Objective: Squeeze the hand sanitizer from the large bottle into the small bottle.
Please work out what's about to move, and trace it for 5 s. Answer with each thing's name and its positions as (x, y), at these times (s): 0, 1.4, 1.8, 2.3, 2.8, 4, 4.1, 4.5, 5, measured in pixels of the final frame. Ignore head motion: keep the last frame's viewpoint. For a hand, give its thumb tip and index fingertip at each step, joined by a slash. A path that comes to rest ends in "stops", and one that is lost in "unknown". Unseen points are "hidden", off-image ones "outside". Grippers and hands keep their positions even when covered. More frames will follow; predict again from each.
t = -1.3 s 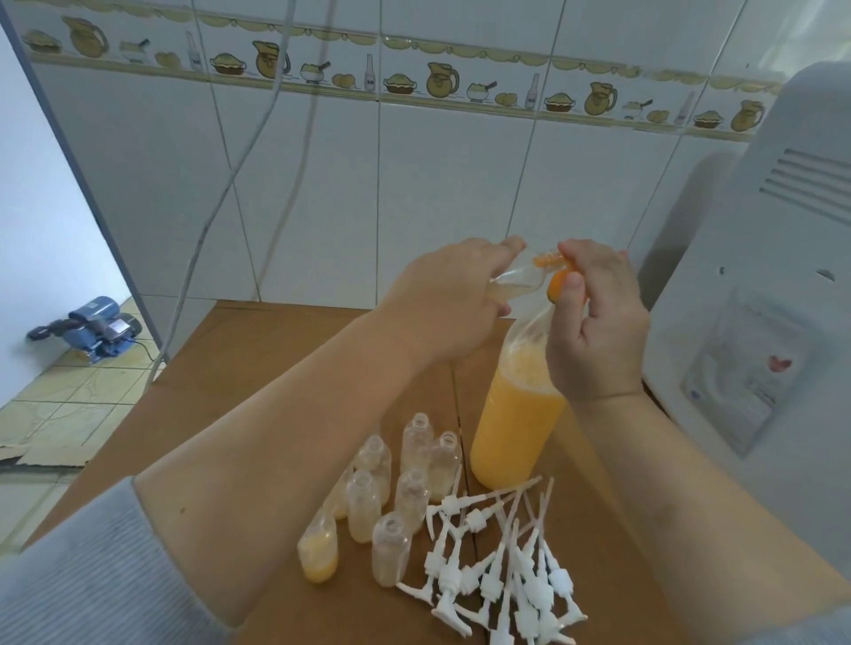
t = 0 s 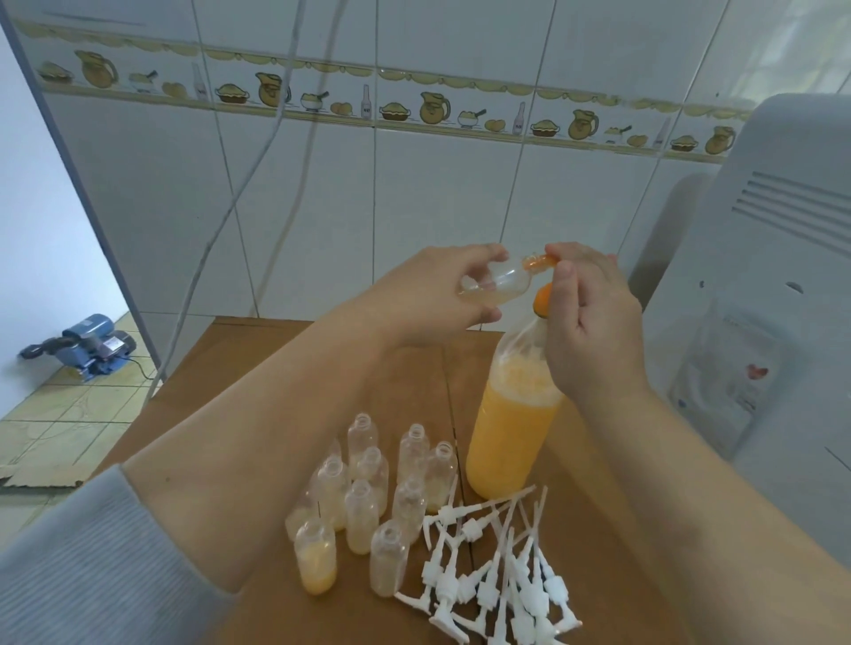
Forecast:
small clear plastic bottle: (495, 286) (238, 548) (261, 554) (261, 554) (261, 554) hidden hidden hidden hidden
small clear plastic bottle: (300, 516) (300, 516) (300, 516) (296, 502) (263, 454) (493, 333) (496, 331) (486, 344) (492, 346)
left hand: (502, 307)/(512, 246) (261, 568)/(264, 517) (249, 547)/(253, 502) (305, 510)/(313, 471) (278, 442)/(268, 425) (530, 283)/(528, 307) (531, 284)/(527, 314) (518, 278)/(524, 325) (524, 278)/(529, 332)
right hand: (573, 261)/(545, 249) (581, 269)/(553, 249) (578, 266)/(552, 246) (579, 265)/(553, 245) (572, 265)/(550, 247) (558, 257)/(544, 238) (556, 258)/(543, 238) (555, 278)/(538, 261) (562, 270)/(537, 264)

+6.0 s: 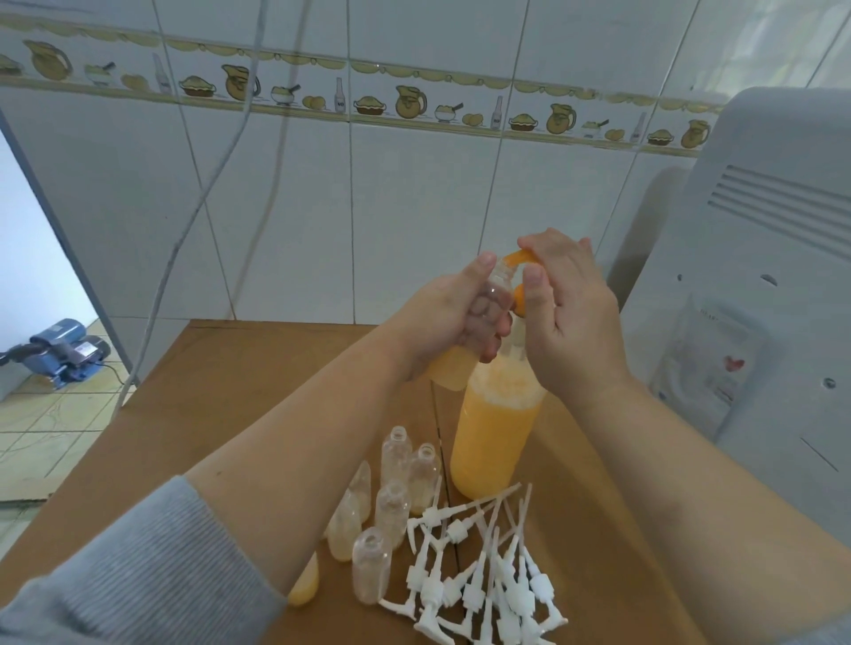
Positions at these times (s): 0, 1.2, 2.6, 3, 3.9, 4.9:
right hand: (538, 259)/(522, 243) (539, 274)/(523, 256) (541, 272)/(524, 254) (548, 277)/(530, 258) (536, 279)/(524, 260) (537, 276)/(525, 257)

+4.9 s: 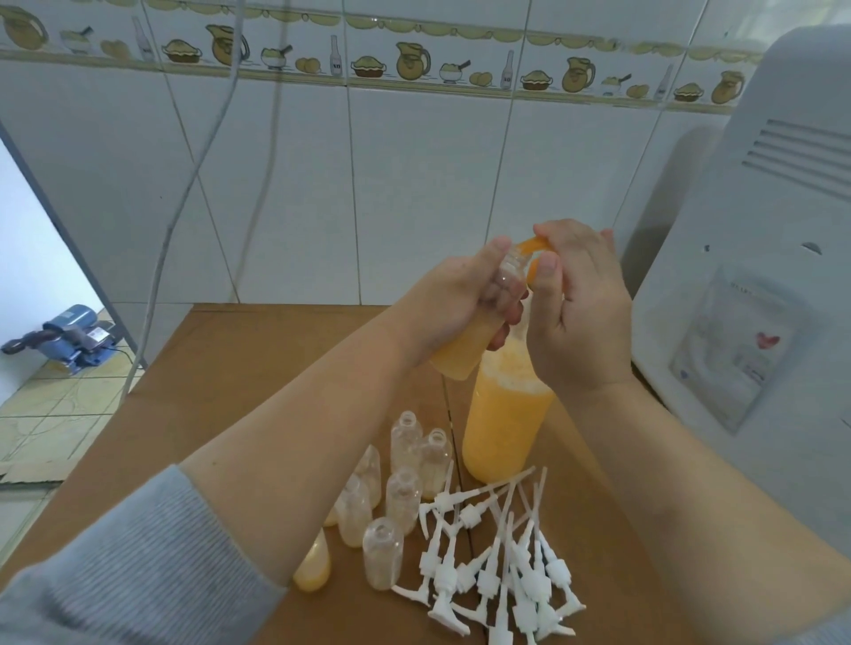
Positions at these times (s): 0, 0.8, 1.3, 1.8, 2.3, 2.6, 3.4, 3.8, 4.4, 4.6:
small clear plastic bottle: (479, 321) (479, 323) (331, 316) (210, 491) (227, 497) (216, 504) (216, 504) (216, 504) hidden hidden
small clear plastic bottle: (312, 561) (312, 561) (312, 561) (312, 561) (312, 561) (312, 561) (308, 558) (306, 557) (466, 274) (485, 269)
left hand: (509, 234)/(517, 310) (512, 235)/(521, 308) (369, 288)/(366, 278) (226, 481)/(219, 456) (235, 530)/(241, 457) (175, 500)/(168, 480) (322, 568)/(296, 547) (331, 571)/(301, 540) (487, 275)/(469, 253) (497, 277)/(481, 238)
right hand: (557, 248)/(542, 228) (552, 254)/(539, 235) (558, 218)/(550, 199) (536, 238)/(555, 194) (530, 241)/(554, 193) (539, 251)/(569, 192) (545, 285)/(581, 205) (548, 275)/(573, 201) (555, 272)/(558, 206) (558, 273)/(557, 201)

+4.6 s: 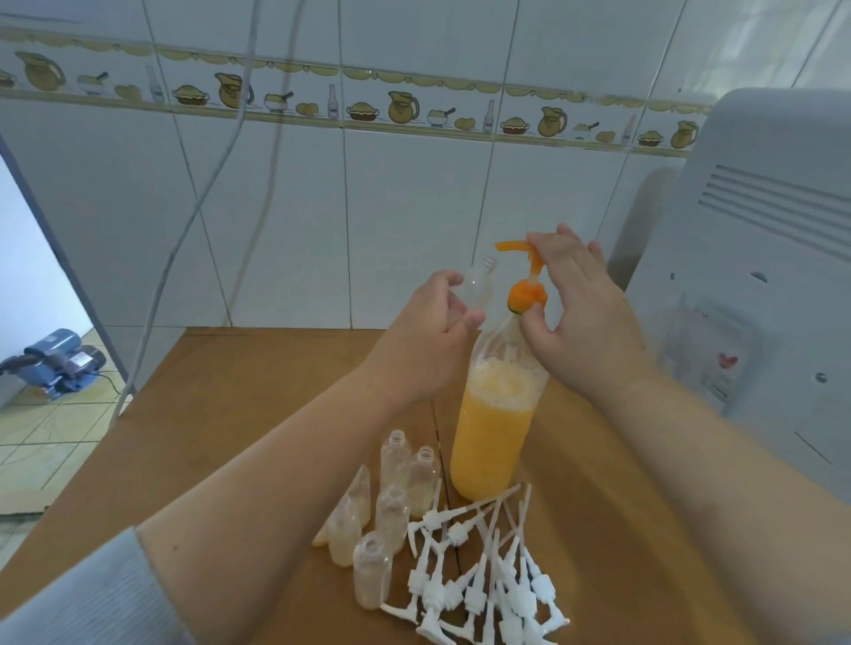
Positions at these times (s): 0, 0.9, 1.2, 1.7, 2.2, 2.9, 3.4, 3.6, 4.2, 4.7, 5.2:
small clear plastic bottle: (468, 295) (472, 286) (469, 300) (469, 301) (467, 303) (473, 296) (469, 309) (468, 312) (469, 309) (472, 313) (470, 319)
left hand: (479, 303)/(464, 268) (481, 298)/(478, 256) (484, 311)/(480, 275) (484, 311)/(480, 275) (485, 313)/(480, 280) (490, 306)/(486, 276) (498, 317)/(489, 282) (500, 320)/(493, 285) (501, 314)/(491, 283) (504, 317)/(493, 284) (503, 323)/(491, 287)
right hand: (533, 300)/(530, 237) (544, 319)/(534, 248) (537, 318)/(526, 252) (535, 314)/(525, 254) (537, 314)/(524, 255) (544, 310)/(530, 253) (539, 311)/(528, 249) (542, 310)/(529, 251) (543, 314)/(531, 253) (545, 319)/(533, 257) (540, 324)/(531, 260)

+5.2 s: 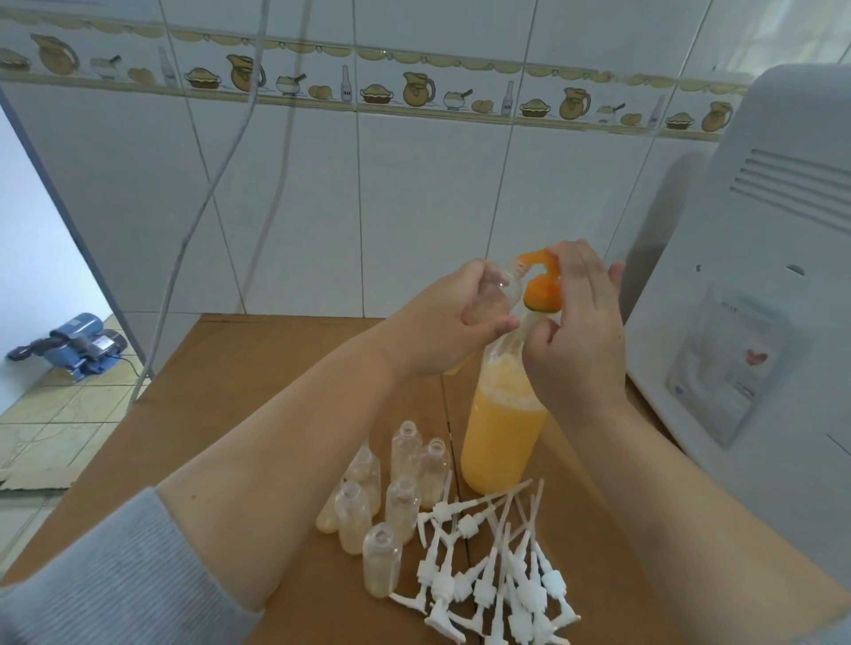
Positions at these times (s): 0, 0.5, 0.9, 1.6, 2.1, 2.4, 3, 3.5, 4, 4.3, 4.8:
small clear plastic bottle: (485, 310) (438, 319) (257, 471) (290, 559) (292, 584) stops
small clear plastic bottle: (382, 560) (382, 560) (382, 560) (382, 560) (382, 560) (382, 557) (419, 313) (474, 271) (475, 271) (482, 282) (486, 281)
left hand: (519, 315)/(507, 276) (475, 306)/(474, 281) (312, 472)/(300, 412) (319, 572)/(315, 510) (402, 571)/(338, 513) (409, 552)/(378, 535) (431, 328)/(412, 296) (484, 284)/(470, 243) (481, 280)/(474, 232) (486, 292)/(482, 241) (488, 290)/(487, 236)
right hand: (558, 316)/(550, 249) (561, 294)/(556, 228) (560, 292)/(559, 230) (560, 290)/(561, 230) (556, 290)/(560, 231) (558, 292)/(559, 234) (570, 287)/(554, 220) (567, 292)/(550, 226) (557, 300)/(540, 233) (555, 318)/(544, 247) (510, 293)/(545, 247)

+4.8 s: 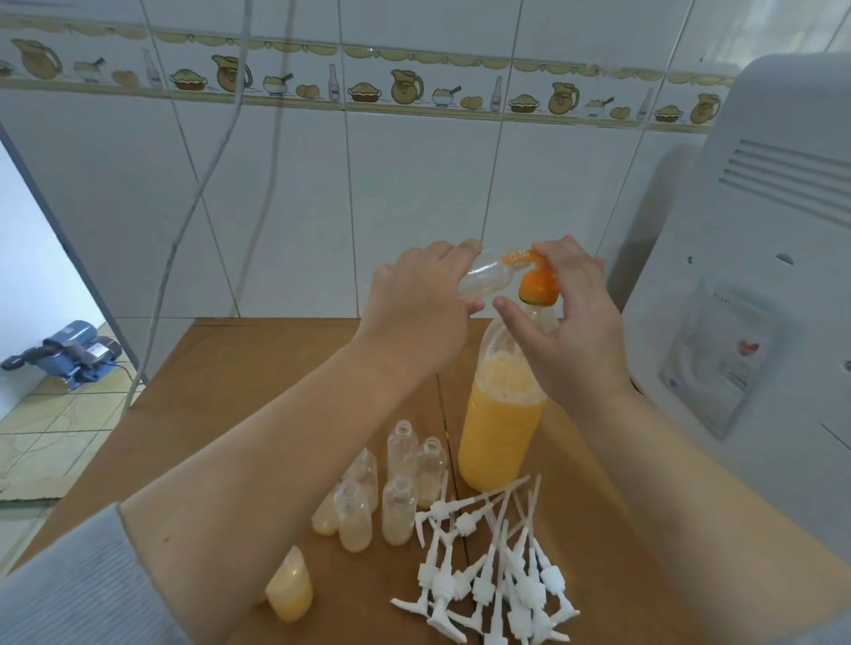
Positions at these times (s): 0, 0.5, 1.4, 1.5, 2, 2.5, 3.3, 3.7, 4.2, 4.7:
left hand: (478, 287)/(477, 233) (477, 288)/(476, 236) (480, 295)/(475, 238) (476, 292)/(472, 234) (486, 291)/(482, 235) (481, 291)/(478, 233) (484, 299)/(479, 242) stops
right hand: (501, 289)/(535, 242) (508, 277)/(529, 246) (510, 265)/(523, 250) (507, 264)/(520, 247) (507, 264)/(526, 247) (499, 260)/(519, 245) (499, 262)/(520, 248) (503, 263)/(530, 246) (503, 267)/(529, 249) (499, 274)/(529, 253)

